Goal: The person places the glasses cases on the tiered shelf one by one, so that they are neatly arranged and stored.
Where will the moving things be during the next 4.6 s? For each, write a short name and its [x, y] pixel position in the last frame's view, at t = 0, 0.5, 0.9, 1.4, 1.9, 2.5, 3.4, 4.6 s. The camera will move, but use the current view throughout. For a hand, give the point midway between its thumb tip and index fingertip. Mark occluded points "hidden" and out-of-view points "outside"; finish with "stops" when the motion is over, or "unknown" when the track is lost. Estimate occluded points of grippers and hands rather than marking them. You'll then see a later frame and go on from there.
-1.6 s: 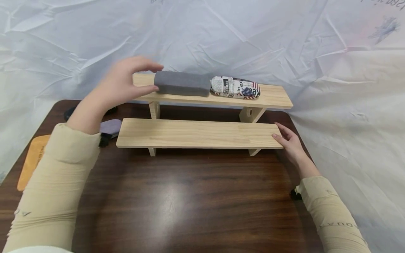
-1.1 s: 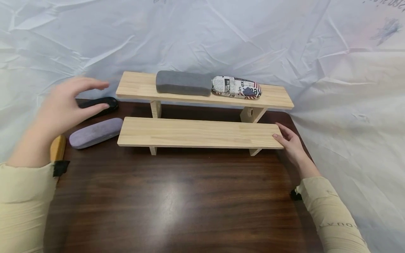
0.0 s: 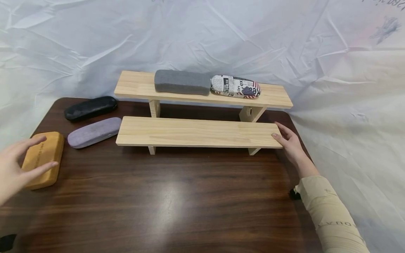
orange glasses case: [42, 160] [42, 160] [42, 160] [41, 158] [42, 158] [35, 160] [56, 147] [151, 137]
left hand: [46, 143] [32, 154] [31, 158] [30, 161] [33, 161] [21, 162] [48, 151] [142, 139]

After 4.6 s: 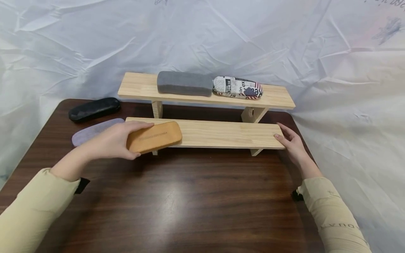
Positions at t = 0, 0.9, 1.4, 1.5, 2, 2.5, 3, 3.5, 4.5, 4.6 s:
orange glasses case: [154, 137] [159, 130] stops
left hand: [145, 140] [152, 130] [151, 130] [150, 129] [129, 126] [105, 128] [95, 130] [95, 133] [85, 137] [83, 137]

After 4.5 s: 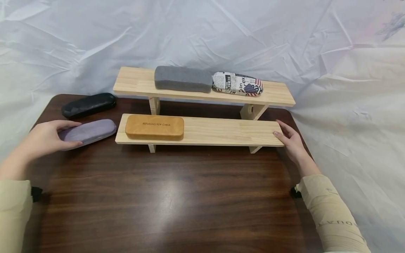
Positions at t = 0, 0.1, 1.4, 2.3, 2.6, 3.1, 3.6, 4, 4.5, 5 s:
purple glasses case: [88, 133] [84, 132] [146, 121] [196, 118] [207, 121] [211, 127] stops
left hand: [79, 134] [76, 134] [139, 123] [191, 119] [203, 121] [210, 126] [209, 128] [209, 128] [205, 125] [185, 120]

